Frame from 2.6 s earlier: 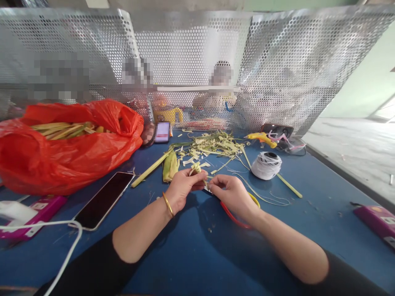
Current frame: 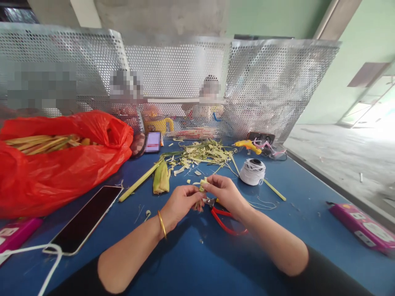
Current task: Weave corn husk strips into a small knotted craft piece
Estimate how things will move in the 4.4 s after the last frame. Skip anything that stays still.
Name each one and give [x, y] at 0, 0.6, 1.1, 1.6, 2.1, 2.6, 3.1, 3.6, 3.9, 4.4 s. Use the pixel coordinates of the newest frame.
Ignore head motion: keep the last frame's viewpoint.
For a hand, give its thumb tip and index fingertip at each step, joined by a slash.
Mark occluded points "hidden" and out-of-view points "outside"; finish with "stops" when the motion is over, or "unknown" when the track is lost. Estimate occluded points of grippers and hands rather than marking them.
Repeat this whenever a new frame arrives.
red and yellow handled scissors: [217, 209] [217, 209] [215, 206] [219, 225] [204, 181] [190, 163] [171, 235] [223, 217] [232, 199] [232, 179]
thick green corn husk bundle: [161, 178] [161, 178] [161, 178] [161, 178] [161, 178] [161, 178] [161, 178] [161, 178] [161, 178] [178, 162]
left hand: [210, 194]/[206, 202] [185, 169]/[181, 174] [174, 163]/[170, 166] [155, 158]/[154, 162] [154, 162]/[154, 165] [152, 162]/[152, 165] [144, 158]/[147, 160] [156, 165]/[157, 169] [164, 169]/[164, 174] [186, 167]/[186, 161]
right hand: [201, 184]/[205, 189] [215, 166]/[214, 172] [236, 218]/[220, 203] [231, 223]/[215, 217] [210, 185]/[203, 181] [193, 167]/[194, 168] [187, 235]/[176, 226] [229, 216]/[216, 210] [237, 205]/[224, 196] [226, 179]/[219, 173]

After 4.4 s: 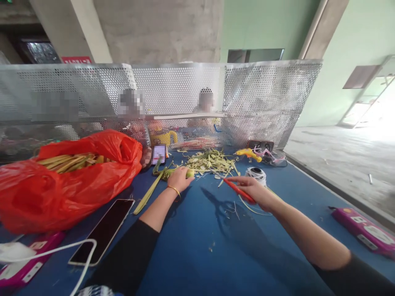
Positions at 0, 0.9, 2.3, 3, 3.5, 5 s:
red and yellow handled scissors: [235, 187] [210, 182] [254, 219] [229, 179] [222, 174] [250, 166]
thick green corn husk bundle: [184, 173] [169, 183] [168, 188] stops
left hand: [192, 177]/[191, 172] [180, 198]/[180, 202] [186, 210]/[184, 215] [185, 210]/[184, 216] [186, 212]/[184, 219] [219, 182]/[222, 175]
right hand: [230, 188]/[223, 181] [214, 191]/[209, 184] [267, 234]/[255, 223] [232, 177]/[229, 175] [226, 171]/[224, 170] [256, 174]/[252, 160]

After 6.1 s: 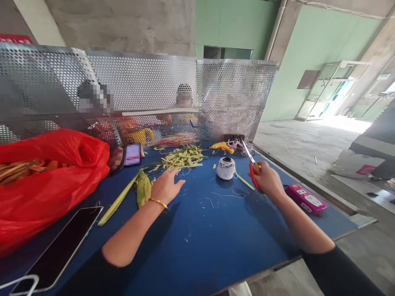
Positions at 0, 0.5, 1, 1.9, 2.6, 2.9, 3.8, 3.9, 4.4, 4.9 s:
red and yellow handled scissors: [253, 165] [253, 171] [244, 177] [223, 189] [223, 189] [223, 189] [223, 189] [223, 189] [223, 189] [206, 189]
long narrow corn husk: [118, 200] hidden hidden [158, 177] [174, 186] [174, 184] [180, 188] [182, 188] [184, 189] [158, 180]
left hand: [181, 180]/[179, 172] [136, 190]/[138, 188] [133, 191]/[134, 196] [161, 177]/[160, 179] [185, 190]/[180, 192] [180, 188]/[176, 189] [178, 189]/[176, 200] [178, 190]/[177, 201] [179, 192]/[177, 203] [157, 182]/[156, 194]
right hand: [250, 172]/[253, 166] [252, 176]/[256, 175] unknown

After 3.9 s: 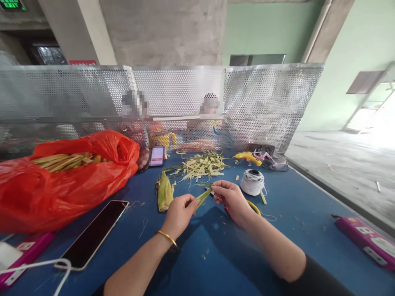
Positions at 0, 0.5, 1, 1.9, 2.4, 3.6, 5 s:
red and yellow handled scissors: [252, 206] [252, 206] [229, 203] [217, 197] [217, 197] [203, 192] [203, 192]
long narrow corn husk: [202, 197] [204, 198] [179, 184] [182, 187] [183, 189] [193, 207] [198, 203]
left hand: [199, 198]/[196, 209] [199, 200]/[196, 213] [178, 186]/[176, 198] [179, 189]/[178, 196] [180, 190]/[179, 198] [190, 181]/[190, 187] [199, 201]/[200, 199]
right hand: [209, 187]/[213, 190] [213, 186]/[214, 188] [238, 207]/[231, 202] [207, 202]/[210, 198] [208, 201]/[214, 207] [193, 210]/[198, 215] [205, 198]/[211, 205]

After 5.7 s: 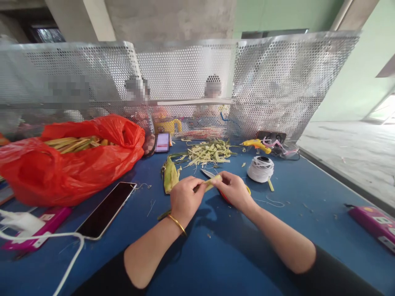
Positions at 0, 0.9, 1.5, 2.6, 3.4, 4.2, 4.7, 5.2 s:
long narrow corn husk: [206, 184] [202, 190] [197, 189] [206, 189] [205, 196] [201, 178] [198, 178] [214, 166]
left hand: [206, 183]/[208, 189] [202, 182]/[203, 191] [198, 177]/[198, 182] [202, 184]/[204, 188] [205, 189]/[206, 195] [202, 178]/[200, 177] [207, 182]/[204, 189] [178, 165]/[176, 165]
right hand: [211, 179]/[216, 185] [209, 185]/[210, 182] [211, 187]/[210, 187] [216, 179]/[214, 183] [213, 184]/[211, 191] [216, 183]/[211, 188] [217, 182]/[212, 186] [233, 167]/[230, 171]

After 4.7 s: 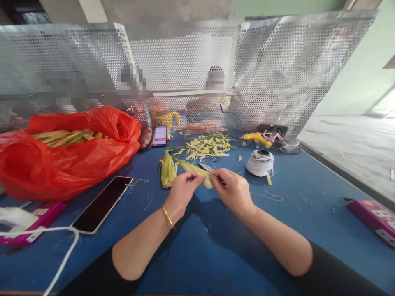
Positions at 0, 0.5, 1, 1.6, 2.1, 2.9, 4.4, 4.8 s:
long narrow corn husk: [195, 171] [213, 159] [223, 154] [215, 158] [214, 169] [211, 168] [208, 174] [218, 182]
thin pale corn husk leaf: hidden [180, 159] [157, 153] [133, 151] [153, 175] stops
left hand: [205, 175]/[201, 183] [174, 158]/[172, 158] [140, 148]/[138, 148] [124, 146]/[123, 142] [204, 165]/[205, 160] [205, 165]/[204, 173] [212, 155]/[204, 176] [226, 172]/[212, 184]
right hand: [215, 176]/[210, 180] [231, 160]/[229, 164] [248, 151]/[245, 154] [234, 158]/[233, 158] [228, 160]/[225, 161] [219, 171]/[222, 174] [211, 174]/[214, 178] [221, 163]/[224, 175]

